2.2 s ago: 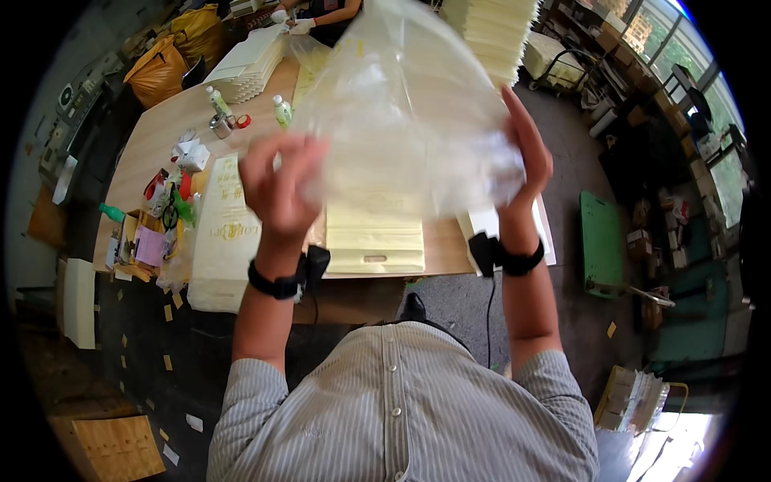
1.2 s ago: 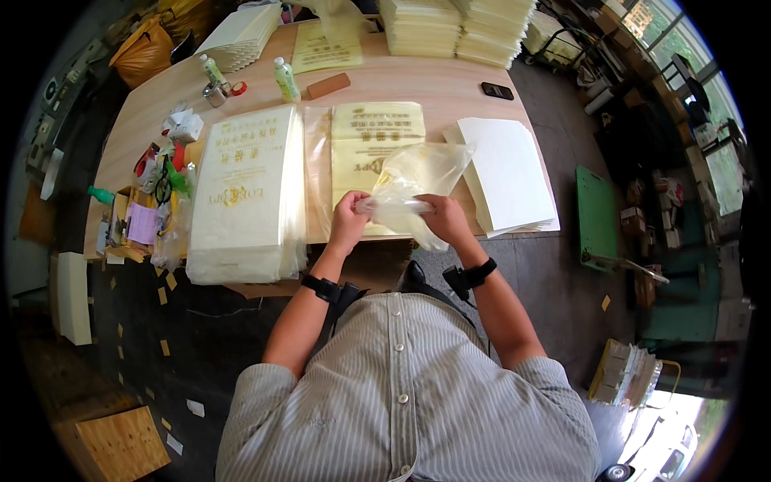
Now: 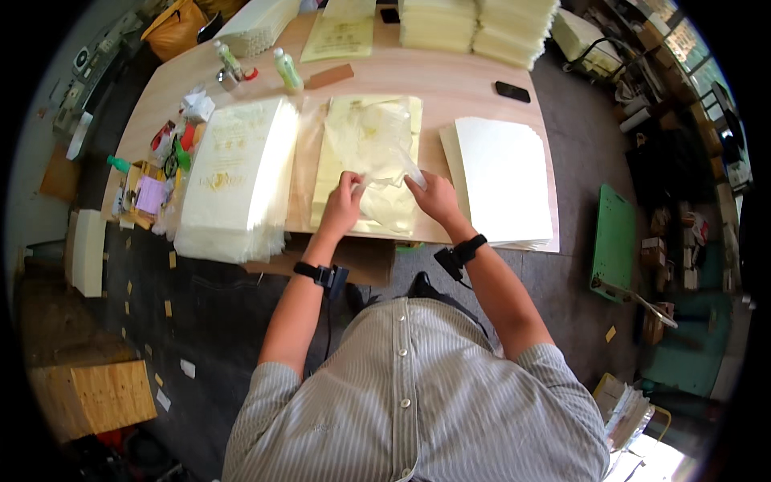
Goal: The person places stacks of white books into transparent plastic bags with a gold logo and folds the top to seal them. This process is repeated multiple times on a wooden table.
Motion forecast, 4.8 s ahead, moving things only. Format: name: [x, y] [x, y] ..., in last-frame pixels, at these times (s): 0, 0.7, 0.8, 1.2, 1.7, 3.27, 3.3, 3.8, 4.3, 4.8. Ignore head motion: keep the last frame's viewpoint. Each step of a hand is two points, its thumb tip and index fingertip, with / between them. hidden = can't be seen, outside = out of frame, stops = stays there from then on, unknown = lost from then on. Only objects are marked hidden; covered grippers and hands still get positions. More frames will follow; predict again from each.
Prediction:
thin white paper booklet: [502, 180] [502, 180] [502, 180] [502, 180] [520, 180] [518, 185] [517, 189] [490, 222] [435, 266] [401, 262]
left hand: [360, 189]/[357, 179] [321, 182]/[321, 170] [326, 193]/[326, 178] [469, 259]/[470, 252] [469, 244]/[476, 236] [484, 280]/[480, 221] [482, 286]/[481, 226] [399, 254]/[398, 229] [356, 185]/[355, 177] [387, 206]/[394, 203]
right hand: [407, 181]/[413, 178] [415, 208]/[424, 182] [449, 227]/[456, 208] [517, 246]/[515, 236] [508, 244]/[505, 241] [486, 246]/[498, 234] [482, 247]/[495, 236] [497, 265]/[498, 256] [465, 312]/[468, 295] [412, 290]/[419, 281]

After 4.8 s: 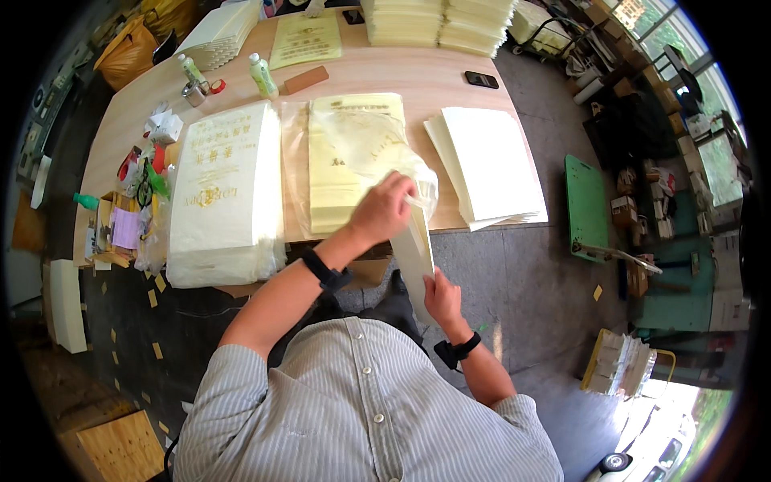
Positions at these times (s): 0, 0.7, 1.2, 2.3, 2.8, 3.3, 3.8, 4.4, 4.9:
clear plastic bag with gold logo: [379, 154] [411, 143] [390, 143] [348, 185] [344, 189] [341, 146] [353, 193] [371, 228] [389, 277]
thin white paper booklet: [413, 253] [401, 162] [384, 157] [347, 188] [344, 192] [341, 150] [353, 208] [368, 233] [389, 278]
left hand: [401, 198]/[409, 194] [368, 170]/[354, 146] [375, 210]/[355, 170] [307, 203]/[338, 194] [314, 245]/[311, 236] [251, 154]/[255, 154] [271, 159]/[270, 168] [302, 239]/[298, 244] [333, 305]/[328, 303]
right hand: [426, 279]/[431, 269] [409, 199]/[403, 192] [392, 171]/[384, 171] [408, 214]/[403, 216] [407, 211]/[411, 201] [426, 124]/[415, 114] [409, 137]/[428, 147] [447, 191]/[447, 195] [442, 254]/[451, 253]

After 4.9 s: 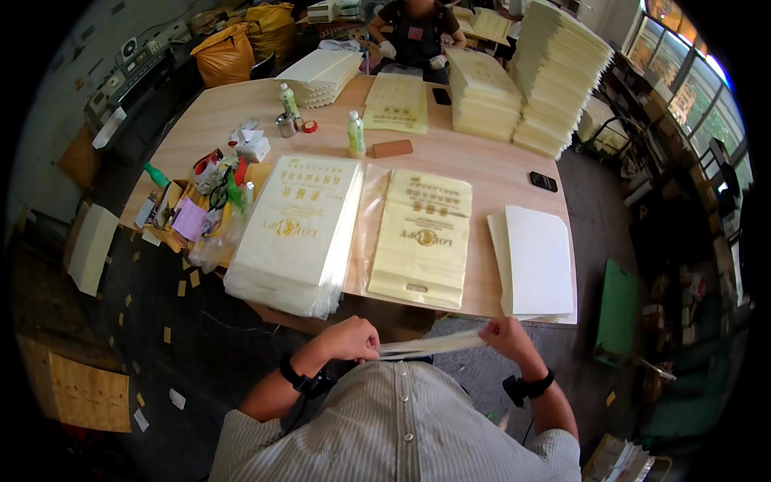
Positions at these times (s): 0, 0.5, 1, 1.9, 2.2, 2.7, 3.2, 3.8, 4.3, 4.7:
clear plastic bag with gold logo: [430, 345] [451, 356] [478, 264] [290, 227] [292, 226] [287, 223] stops
thin white paper booklet: [430, 346] [451, 357] [475, 279] [290, 219] stops
clear plastic bag with gold logo: [424, 236] [424, 236] [424, 236] [424, 236] [424, 236] [424, 236] [424, 236] [428, 237] [437, 222] [440, 250]
left hand: [376, 355]/[372, 352] [398, 350]/[396, 349] [416, 193]/[415, 201] [237, 268]/[238, 269] [237, 264]/[238, 265] [226, 270]/[229, 267] [217, 285]/[219, 273] [420, 296]/[422, 286] [445, 264]/[432, 259] [422, 238]/[415, 240]
right hand: [481, 336]/[488, 336] [510, 357]/[505, 356] [581, 201]/[571, 202] [311, 307]/[311, 304] [310, 312]/[311, 308] [305, 321]/[301, 308] [450, 307]/[450, 303] [445, 292]/[447, 292] [448, 267]/[444, 270] [482, 254]/[481, 258]

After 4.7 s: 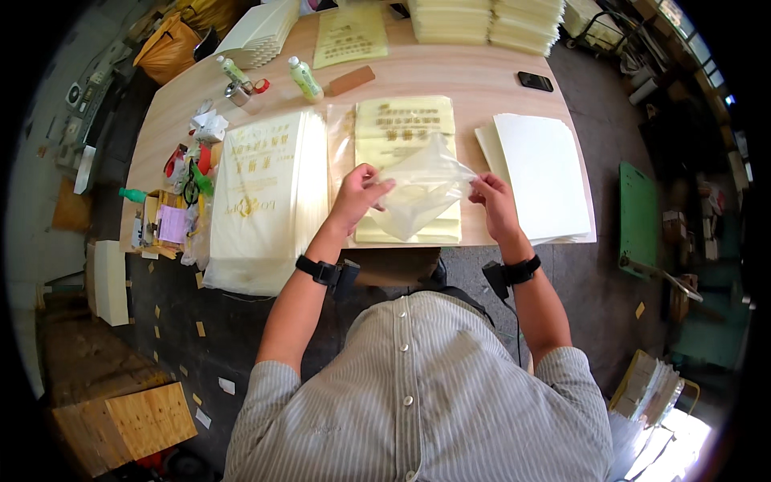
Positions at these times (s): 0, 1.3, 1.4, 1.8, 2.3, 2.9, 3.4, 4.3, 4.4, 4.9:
clear plastic bag with gold logo: [419, 184] [439, 35] [395, 136] [417, 90] [432, 189] [451, 225] [407, 163] [424, 180] stops
left hand: [392, 179]/[385, 182] [323, 127]/[308, 121] [350, 189]/[352, 185] [328, 118]/[330, 101] [388, 202]/[400, 195] [405, 234]/[412, 212] [392, 216]/[389, 189] [523, 247]/[529, 237] [517, 243]/[525, 232] [516, 240]/[526, 231]
right hand: [470, 181]/[469, 185] [516, 133]/[537, 102] [440, 170]/[438, 167] [512, 112]/[500, 67] [441, 228]/[456, 179] [481, 245]/[473, 208] [451, 196]/[434, 158] [552, 243]/[548, 232] [548, 243]/[544, 231] [589, 253]/[579, 257]

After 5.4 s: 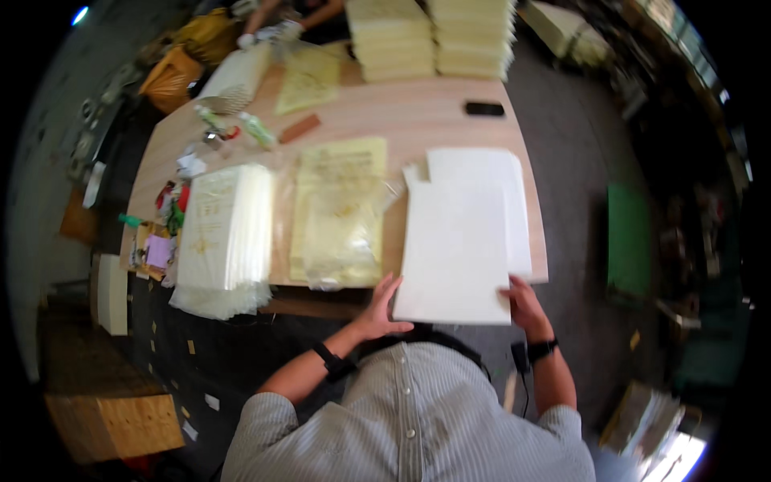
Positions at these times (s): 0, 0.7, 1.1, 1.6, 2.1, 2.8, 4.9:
clear plastic bag with gold logo: [346, 227] [346, 227] [346, 227] [346, 227] [346, 227] [344, 242] [331, 243]
thin white paper booklet: [455, 247] [488, 192] [420, 207] [381, 293] [430, 304] [384, 295] [329, 251]
left hand: [412, 317]/[409, 287] [428, 282]/[415, 228] [376, 336]/[361, 275] [347, 354]/[345, 293] [336, 289]/[325, 261] [360, 304]/[364, 297] [296, 255]/[320, 255]
right hand: [501, 292]/[496, 274] [483, 264]/[493, 246] [386, 280]/[397, 263] [365, 332]/[376, 323] [412, 349]/[418, 337] [379, 322]/[390, 316] [364, 291]/[371, 260]

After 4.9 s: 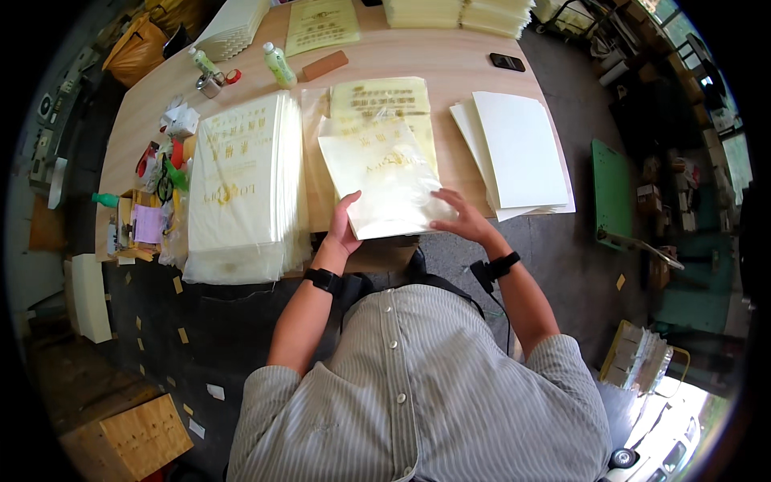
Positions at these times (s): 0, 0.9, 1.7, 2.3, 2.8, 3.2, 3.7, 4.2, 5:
clear plastic bag with gold logo: [385, 178] [392, 180] [376, 92] [348, 50] [349, 81] [210, 38] [232, 194] [227, 195] [239, 189]
thin white paper booklet: [385, 187] [392, 186] [387, 117] [355, 70] [349, 102] [199, 50] [232, 185] [228, 187] [239, 180]
left hand: [358, 191]/[377, 191] [356, 223]/[352, 211] [243, 62]/[240, 69] [222, 45]/[225, 44] [213, 23]/[222, 26] [79, 95]/[85, 90] [199, 252]/[200, 250] [200, 268]/[198, 266] [219, 251]/[196, 228]
right hand: [434, 224]/[436, 193] [437, 191]/[440, 174] outside outside outside outside [274, 248]/[276, 247] [270, 247]/[269, 244] [273, 250]/[262, 210]

